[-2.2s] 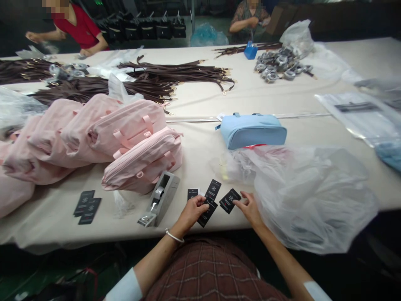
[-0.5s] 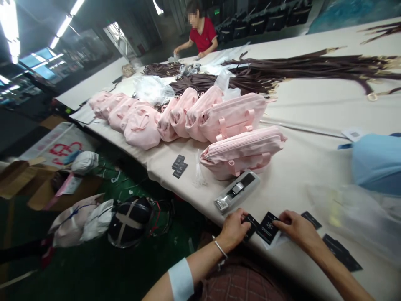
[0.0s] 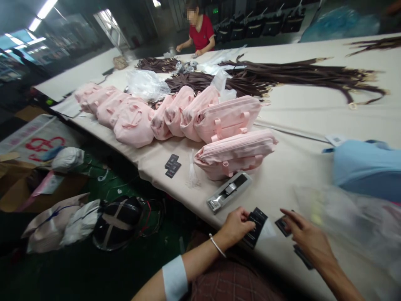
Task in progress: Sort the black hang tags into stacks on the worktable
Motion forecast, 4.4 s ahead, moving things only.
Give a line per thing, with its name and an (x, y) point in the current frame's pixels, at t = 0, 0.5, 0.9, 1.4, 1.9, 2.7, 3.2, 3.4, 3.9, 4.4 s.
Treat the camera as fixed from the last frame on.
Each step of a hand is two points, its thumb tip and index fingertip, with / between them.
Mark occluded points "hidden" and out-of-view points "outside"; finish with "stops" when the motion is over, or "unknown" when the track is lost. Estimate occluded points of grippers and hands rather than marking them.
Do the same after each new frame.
black hang tags, small handful: (252, 232) (242, 229) (215, 216) (191, 208) (182, 214) (171, 202) (175, 209) (186, 209) outside hidden
left hand: (256, 228)/(254, 221) (248, 226)/(247, 220) (216, 215)/(222, 212) (187, 211)/(197, 198) (174, 172)/(170, 170) (170, 172)/(169, 173) (171, 165)/(173, 162) (185, 205)/(192, 204) (290, 280)/(298, 288) outside
right hand: (286, 218)/(282, 211) (265, 232)/(266, 233) (224, 213)/(227, 220) (196, 202)/(202, 212) (187, 203)/(194, 212) (175, 194)/(180, 199) (181, 202)/(185, 203) (191, 209)/(192, 211) (292, 290)/(295, 290) unknown

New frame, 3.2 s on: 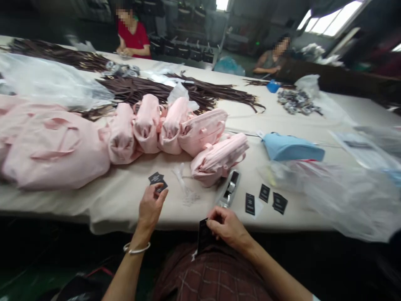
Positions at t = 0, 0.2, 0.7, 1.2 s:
black hang tags, small handful: (204, 236) (218, 226) (324, 240) outside
left hand: (167, 190)/(164, 185) (217, 223)/(221, 218) (300, 225)/(304, 227) (364, 197)/(369, 187)
right hand: (208, 223)/(209, 222) (222, 224)/(222, 224) (303, 230)/(301, 230) outside

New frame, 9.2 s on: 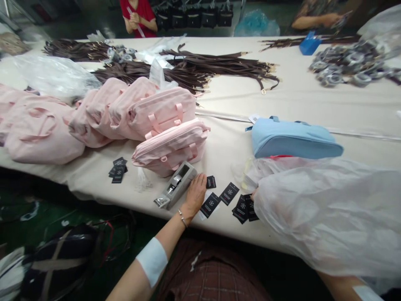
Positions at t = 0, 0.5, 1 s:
black hang tags, small handful: (210, 182) (201, 183) (199, 190)
left hand: (202, 187)/(207, 177) (204, 183)/(201, 184) (199, 190)/(196, 189)

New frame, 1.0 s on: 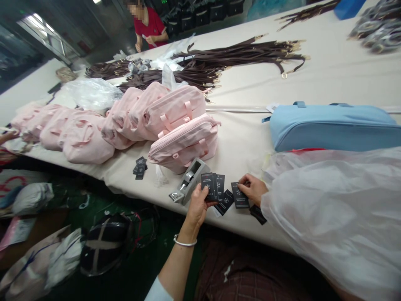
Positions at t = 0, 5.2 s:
right hand: (238, 185)/(240, 186) (321, 166)/(289, 168)

